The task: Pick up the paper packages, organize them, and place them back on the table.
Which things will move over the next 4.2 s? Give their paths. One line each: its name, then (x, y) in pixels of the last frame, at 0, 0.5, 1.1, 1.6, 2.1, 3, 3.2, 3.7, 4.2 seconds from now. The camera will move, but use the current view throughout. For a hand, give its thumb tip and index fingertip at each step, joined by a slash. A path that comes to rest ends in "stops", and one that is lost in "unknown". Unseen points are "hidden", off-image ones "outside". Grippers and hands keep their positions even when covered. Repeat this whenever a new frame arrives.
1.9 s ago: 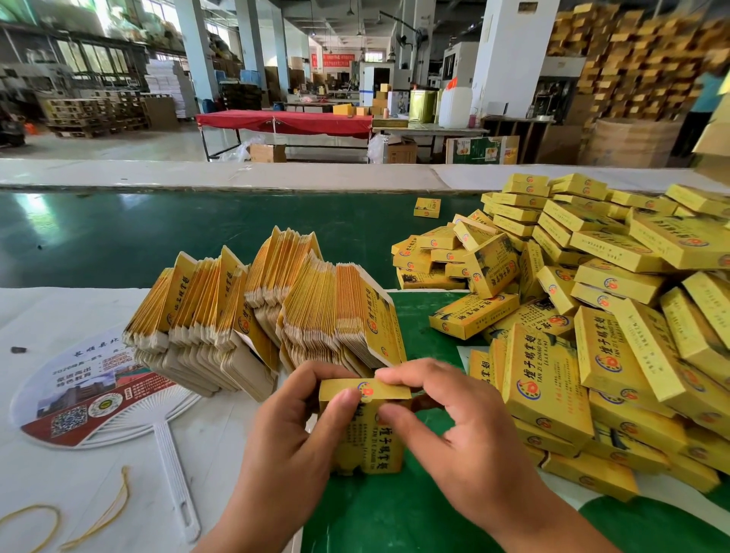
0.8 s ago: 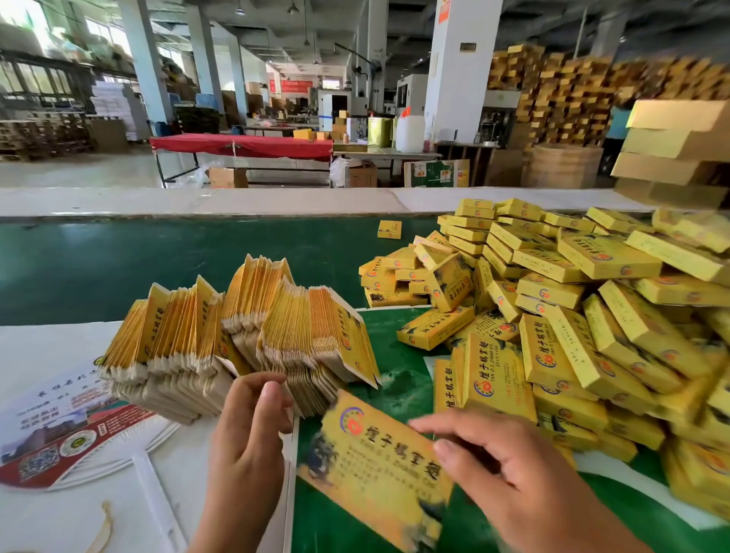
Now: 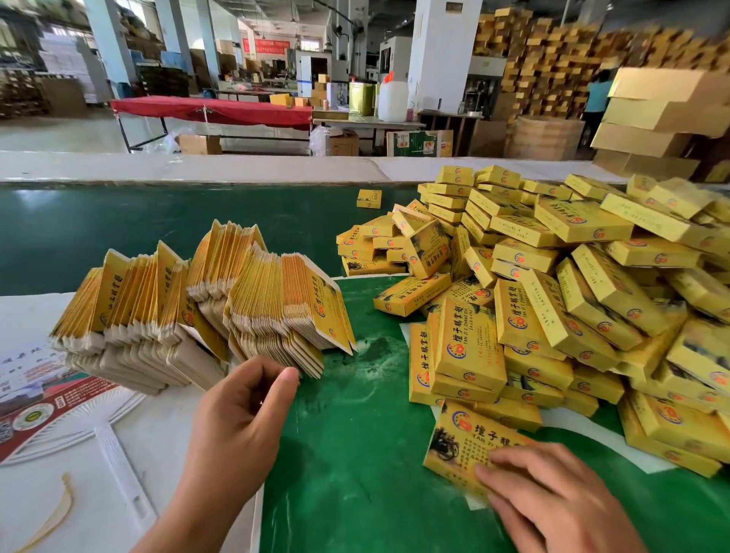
yellow printed paper box: (481, 458) (488, 434) (497, 429) stops
yellow printed paper box: (328, 308) (328, 308) (318, 296) (353, 283) (314, 448) (299, 444) (294, 414) (285, 402) (288, 405)
left hand: (294, 377)/(292, 398) (290, 368)/(286, 395) (275, 364)/(265, 399) (239, 348)/(251, 380) (287, 363)/(354, 385) (309, 398)/(358, 403) (298, 379)/(335, 369) (323, 400)/(307, 366) (245, 357)/(273, 366)
right hand: (493, 476)/(475, 468) (456, 441)/(458, 424) (328, 331)/(333, 337) (429, 242)/(416, 254) (342, 356)/(333, 340) (328, 377)/(326, 396) (307, 397)/(319, 350) (281, 440)/(266, 386) (312, 391)/(335, 430)

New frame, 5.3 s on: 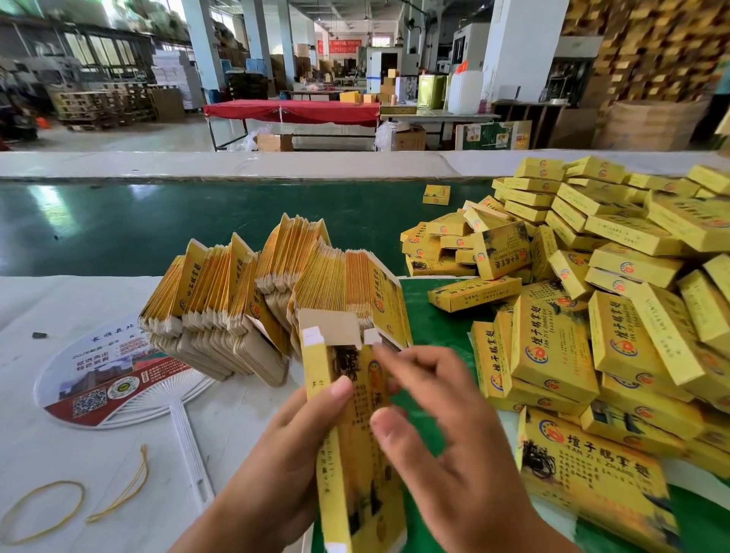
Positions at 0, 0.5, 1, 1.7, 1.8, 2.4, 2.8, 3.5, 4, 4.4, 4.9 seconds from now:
yellow printed paper box: (356, 439) (353, 450) (357, 451) (406, 471) (406, 475) (386, 463) (386, 467) (386, 471) (384, 448) (373, 405) (389, 412)
right hand: (384, 410)/(379, 338) (403, 393)/(391, 341) (402, 389)/(394, 393) (406, 381)/(412, 411) (404, 383)/(421, 421) (406, 387)/(399, 359) (410, 388)/(401, 371) (396, 388)/(395, 382) (427, 366)/(428, 377) (390, 377)/(404, 382) (414, 366)/(408, 381)

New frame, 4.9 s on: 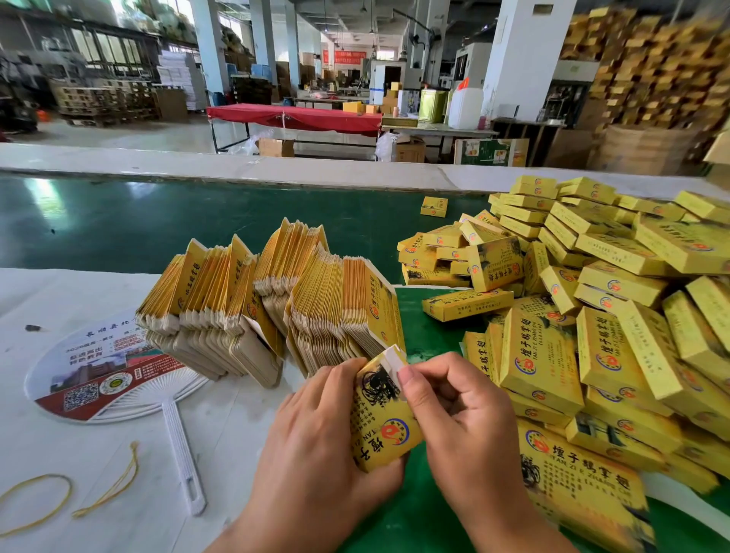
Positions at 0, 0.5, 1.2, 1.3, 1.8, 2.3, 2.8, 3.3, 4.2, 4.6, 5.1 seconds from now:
yellow printed paper box: (380, 416) (378, 418) (370, 420) (370, 420) (359, 404) (349, 397) (347, 404) (347, 408) (343, 431) (343, 428) (347, 396)
left hand: (411, 465)/(381, 373) (407, 460)/(371, 369) (406, 471)/(371, 365) (404, 465)/(365, 362) (385, 433)/(338, 345) (388, 428)/(334, 341) (381, 435)/(334, 349) (389, 434)/(337, 334) (373, 433)/(358, 417) (363, 432)/(356, 419) (389, 420)/(346, 347)
right hand: (406, 372)/(400, 386) (399, 376)/(386, 386) (391, 399)/(379, 375) (391, 396)/(377, 368) (371, 400)/(370, 340) (382, 398)/(362, 351) (381, 404)/(361, 364) (374, 417)/(355, 362) (371, 422)/(346, 383) (357, 427)/(336, 381) (381, 398)/(367, 354)

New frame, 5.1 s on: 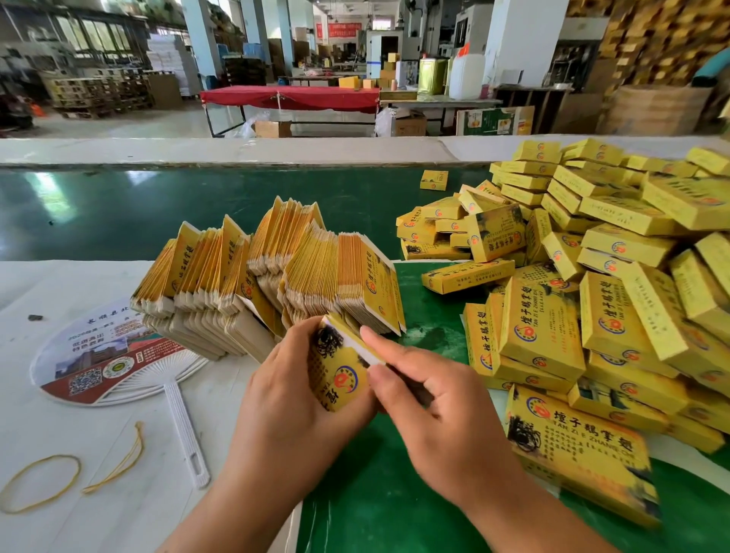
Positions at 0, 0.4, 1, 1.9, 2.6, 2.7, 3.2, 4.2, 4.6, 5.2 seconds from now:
yellow printed paper box: (340, 367) (332, 372) (377, 375) (363, 374) (355, 380) (360, 382) (359, 385) (359, 394) (359, 370) (372, 386)
left hand: (384, 389)/(339, 319) (380, 405)/(337, 321) (352, 419)/(358, 337) (339, 363)/(328, 324) (341, 356)/(341, 359) (343, 353)/(346, 360) (339, 361)/(324, 301) (342, 359)/(340, 337) (402, 411)/(352, 321) (409, 433)/(370, 339)
right hand: (374, 368)/(359, 325) (370, 383)/(356, 342) (424, 335)/(406, 342) (390, 365)/(381, 350) (387, 367)/(380, 320) (393, 366)/(382, 342) (384, 365)/(403, 291) (386, 363)/(380, 349) (375, 355)/(390, 369) (388, 350)/(379, 346)

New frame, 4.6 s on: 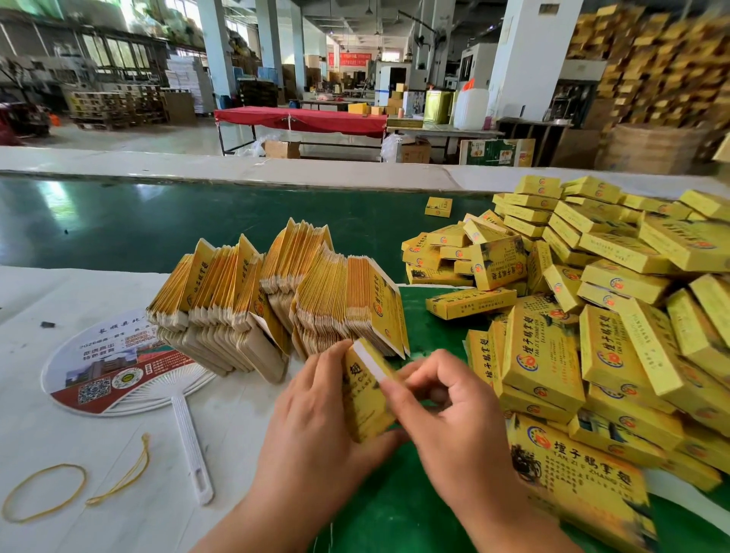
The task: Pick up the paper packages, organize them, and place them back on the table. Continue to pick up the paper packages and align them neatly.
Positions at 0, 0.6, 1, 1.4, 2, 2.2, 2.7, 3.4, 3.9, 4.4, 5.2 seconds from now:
yellow printed paper box: (368, 393) (381, 410) (386, 416) (360, 403) (360, 389) (356, 404) (350, 407) (348, 419) (382, 422) (374, 359) (511, 251)
left hand: (409, 436)/(362, 344) (415, 458)/(378, 362) (413, 456)/(376, 365) (402, 444)/(362, 352) (371, 412)/(362, 339) (364, 375)/(364, 370) (365, 399)/(361, 373) (340, 360)/(360, 386) (365, 369)/(370, 390) (328, 358)/(338, 394) (391, 396)/(362, 421)
right hand: (384, 379)/(399, 393) (397, 375)/(388, 370) (396, 377)/(386, 376) (386, 402)/(366, 355) (381, 390)/(380, 344) (370, 399)/(363, 353) (379, 392)/(358, 353) (364, 400)/(354, 355) (406, 375)/(404, 337) (374, 391)/(388, 340) (490, 278)/(526, 265)

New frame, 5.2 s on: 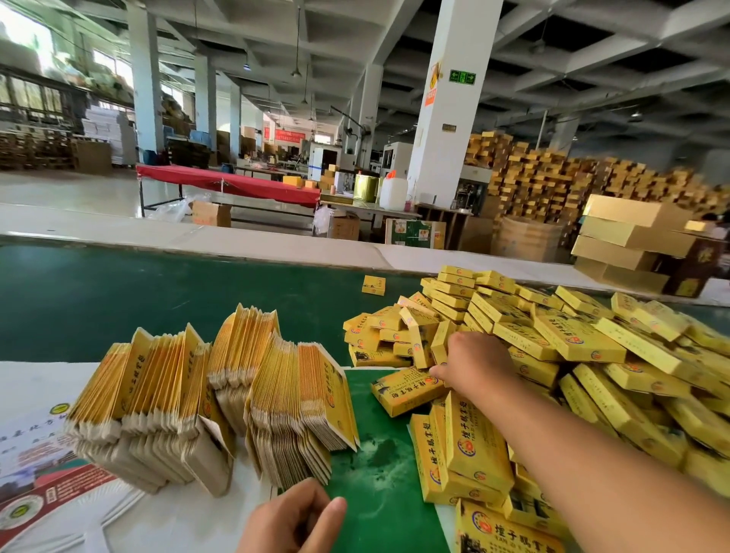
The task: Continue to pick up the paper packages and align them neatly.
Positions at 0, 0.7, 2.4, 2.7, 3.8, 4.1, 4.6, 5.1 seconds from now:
yellow printed paper box: (336, 396) (335, 393) outside outside (316, 524) (319, 519) (336, 503) (347, 514)
left hand: (352, 500)/(322, 533) (334, 487)/(309, 532) outside/(373, 536) (337, 533)/(373, 529) (346, 506)/(316, 479) (308, 459)/(304, 486) (296, 421)/(331, 436) (325, 453)/(321, 466)
right hand: (429, 365)/(457, 353) (319, 464)/(322, 372) (321, 516)/(318, 479) (332, 497)/(324, 524) (337, 478)/(342, 523) (338, 461)/(333, 500) (359, 443)/(340, 476) (380, 439)/(375, 496)

